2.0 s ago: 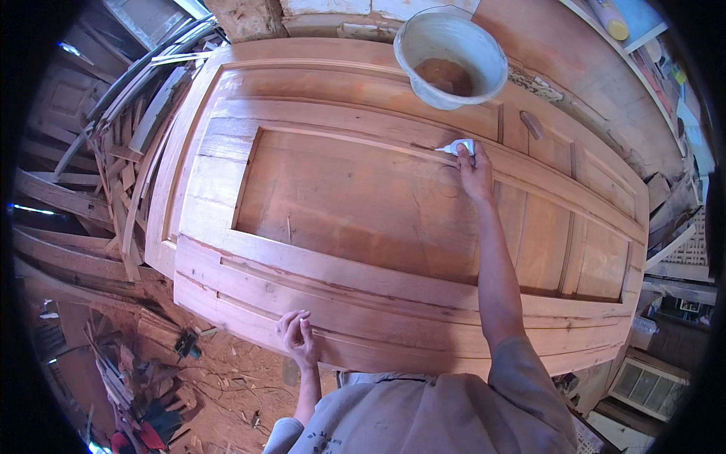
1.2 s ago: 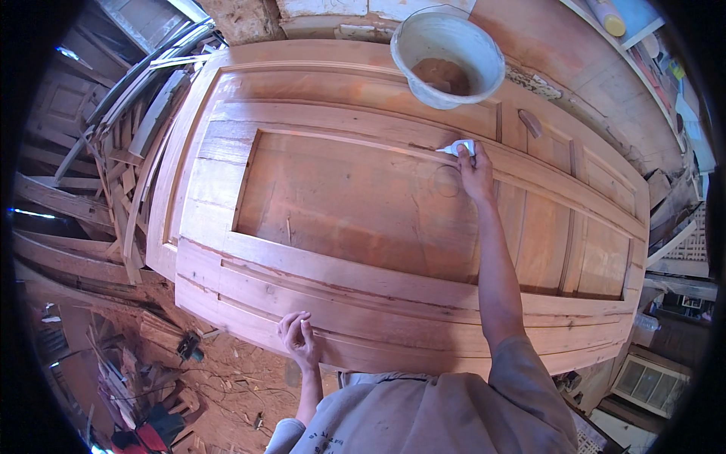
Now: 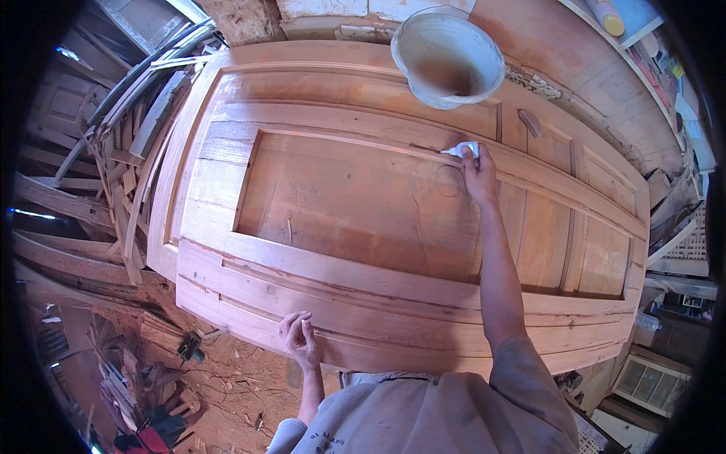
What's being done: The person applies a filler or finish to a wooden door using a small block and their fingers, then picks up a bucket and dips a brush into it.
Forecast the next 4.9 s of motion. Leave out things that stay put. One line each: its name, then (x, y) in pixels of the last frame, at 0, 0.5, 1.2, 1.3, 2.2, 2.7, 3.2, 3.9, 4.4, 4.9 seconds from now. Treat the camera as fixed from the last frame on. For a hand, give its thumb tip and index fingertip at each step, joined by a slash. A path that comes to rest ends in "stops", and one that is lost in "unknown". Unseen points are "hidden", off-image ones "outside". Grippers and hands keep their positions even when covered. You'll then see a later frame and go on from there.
small white glue bottle: (463, 150) (467, 152) (471, 246) (448, 272) (416, 400) (487, 424) outside (544, 453) (587, 416) (616, 368)
left hand: (307, 320)/(310, 316) (308, 319)/(310, 316) (310, 316)/(310, 311) (309, 313)/(309, 308) (375, 338)/(384, 340) (473, 394)/(468, 390) (517, 451)/(511, 450) (496, 389)/(492, 380) (559, 387)/(557, 382) (569, 369)/(566, 362)
right hand: (464, 148)/(466, 152) (468, 149)/(469, 151) (480, 243)/(472, 235) (459, 266)/(451, 259) (402, 376)/(403, 355) (455, 405)/(469, 392) outside/(501, 451) (534, 442)/(525, 443) (579, 410)/(578, 406) (609, 364)/(607, 360)

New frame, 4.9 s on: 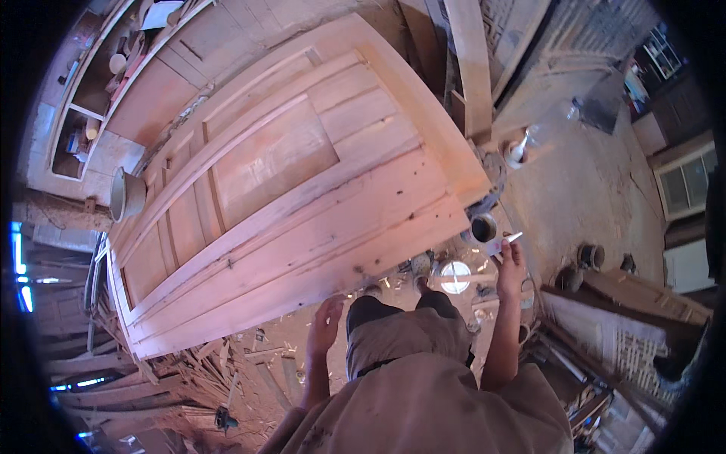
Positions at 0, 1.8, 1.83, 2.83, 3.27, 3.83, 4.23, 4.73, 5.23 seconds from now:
small white glue bottle: (506, 243) hidden hidden (521, 150) stops
white plastic filler bucket: (455, 277) (455, 277) (455, 277) (455, 277) (455, 277) (455, 277) (448, 279) (465, 316) (480, 340)
round white bucket lid: (456, 277) (456, 277) (456, 277) (456, 277) (456, 277) (456, 277) (450, 277) (469, 314) (485, 342)
flat wooden strip: (467, 278) (467, 278) (467, 278) (467, 278) (467, 278) (467, 278) (457, 280) (487, 311) (466, 343)
left hand: (340, 305)/(341, 296) (338, 291)/(345, 285) (338, 292)/(344, 285) (335, 294)/(342, 286) (381, 384)/(378, 382) (395, 385)/(395, 382) (398, 399)/(398, 397) (423, 356)/(413, 352) (423, 365)/(421, 360)
right hand: (506, 241)/(505, 234) (503, 151)/(512, 144) (501, 151)/(510, 145) (475, 322)/(480, 321) (473, 342)/(465, 343) (449, 296)/(457, 293) (442, 287)/(448, 286) (465, 321)/(470, 322) (486, 345)/(489, 347)

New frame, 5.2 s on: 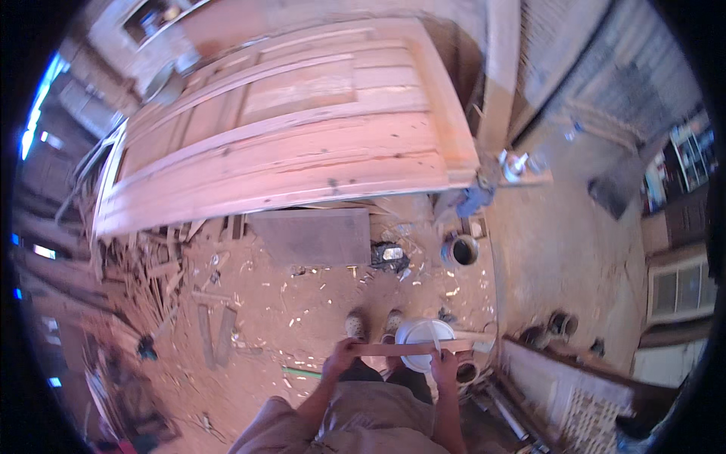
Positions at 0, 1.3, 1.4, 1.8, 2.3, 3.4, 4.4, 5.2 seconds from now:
white plastic filler bucket: (424, 345) (368, 209) (360, 183) (318, 91) (298, 69) stops
round white bucket lid: (429, 344) (418, 184) (413, 154) (353, 58) (311, 53) (309, 68) (393, 90) (401, 93)
flat wooden strip: (408, 348) (294, 382) stops
left hand: (356, 352)/(355, 347) (221, 254)/(223, 252) (215, 233)/(217, 232) (242, 191)/(233, 185) (242, 192)/(236, 189) (229, 191)/(230, 192) (222, 197)/(223, 195) (228, 180)/(221, 178)
right hand: (429, 350)/(431, 355) (466, 49)/(491, 119) outside/(462, 60) outside (277, 14)/(306, 18) (267, 41)/(280, 39) (387, 102)/(392, 100) (495, 198)/(503, 194)

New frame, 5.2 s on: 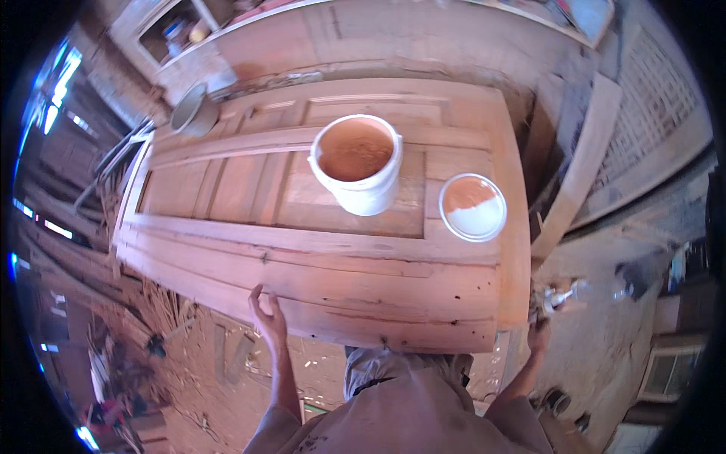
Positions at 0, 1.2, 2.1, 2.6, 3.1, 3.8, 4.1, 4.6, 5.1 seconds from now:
metal putty knife: hidden (358, 154) (363, 159) (352, 158) (354, 157) (366, 150) (365, 160) (376, 149) (372, 155)
left hand: (272, 293)/(264, 285) (307, 222)/(298, 212) (305, 283)/(283, 267) stops
right hand: (532, 319)/(540, 314) (370, 159)/(371, 158) (378, 163)/(378, 162) (368, 157)/(368, 156) (369, 155)/(369, 154) (373, 148)/(374, 147) (373, 158)/(373, 155) (391, 149)/(397, 148) (387, 166)/(393, 155)

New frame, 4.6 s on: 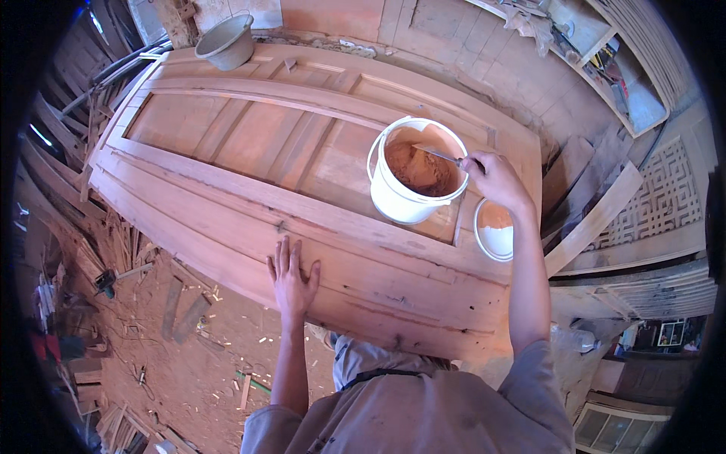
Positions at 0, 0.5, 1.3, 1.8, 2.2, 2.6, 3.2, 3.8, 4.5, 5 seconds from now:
metal putty knife: (448, 158) (447, 164) (453, 160) (444, 161) (444, 165) (450, 165) (438, 170) (500, 269) (483, 359) (482, 342)
left hand: (317, 264)/(297, 242) (317, 263)/(298, 241) (316, 262)/(297, 241) (316, 263)/(297, 242) (315, 262)/(297, 241) (315, 262)/(297, 241) (310, 262)/(294, 241) (311, 261)/(296, 240) (273, 246)/(262, 222) (258, 236)/(248, 214)
right hand: (466, 165)/(467, 165) (458, 181)/(467, 172) (456, 181)/(465, 168) (455, 182)/(446, 180) (451, 190)/(461, 176) (455, 184)/(456, 167) (436, 193)/(451, 180) (500, 269)/(512, 239) (477, 365)/(490, 350) (479, 350)/(491, 334)

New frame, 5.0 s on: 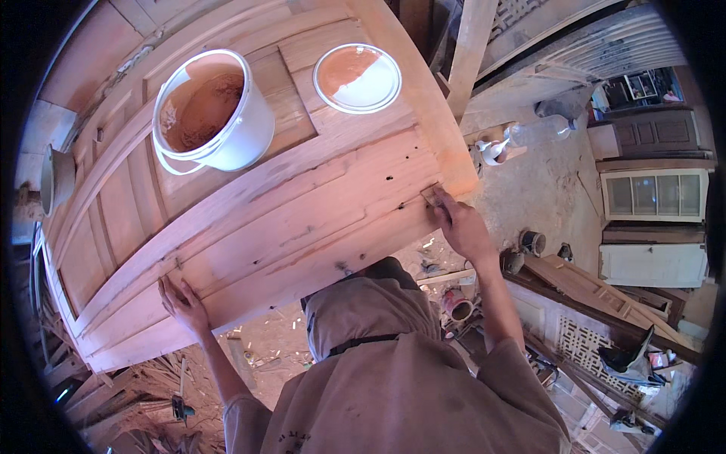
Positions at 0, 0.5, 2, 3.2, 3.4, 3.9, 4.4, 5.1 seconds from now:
metal putty knife: (436, 200) (435, 195) (428, 213) (421, 207) (452, 190) (405, 215) (393, 218) (409, 216)
right hand: (438, 211)/(439, 186) (435, 211)/(437, 189) (435, 228)/(434, 203) (434, 220)/(414, 201) (462, 199)/(443, 181) (409, 234)/(409, 206) (409, 238)/(394, 213) (408, 234)/(411, 207)

